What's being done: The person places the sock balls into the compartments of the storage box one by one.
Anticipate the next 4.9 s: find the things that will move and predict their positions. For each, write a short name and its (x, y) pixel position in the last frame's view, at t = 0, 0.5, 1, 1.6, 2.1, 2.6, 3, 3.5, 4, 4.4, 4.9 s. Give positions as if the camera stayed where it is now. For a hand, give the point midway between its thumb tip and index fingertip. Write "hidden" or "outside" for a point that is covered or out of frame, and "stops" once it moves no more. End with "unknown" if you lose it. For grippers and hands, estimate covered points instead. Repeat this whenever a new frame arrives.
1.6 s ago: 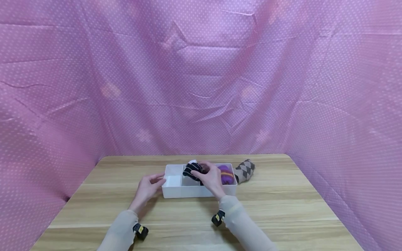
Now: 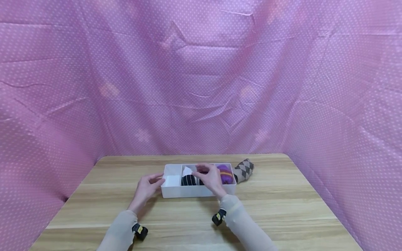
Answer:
right hand: (192, 169) (196, 167) (213, 163) (225, 162) (236, 159) (240, 162) (241, 165) (244, 167) stops

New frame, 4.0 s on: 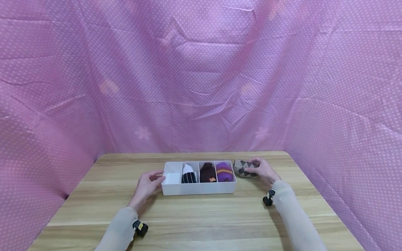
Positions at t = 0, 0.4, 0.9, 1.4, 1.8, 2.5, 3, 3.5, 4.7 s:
brown argyle sock ball: (246, 168) (245, 169) (246, 169) (245, 163) (240, 158) (225, 156) (215, 161) (209, 168) (176, 163)
right hand: (244, 165) (242, 166) (242, 166) (243, 160) (237, 156) (224, 154) (213, 159) (203, 161) (175, 160)

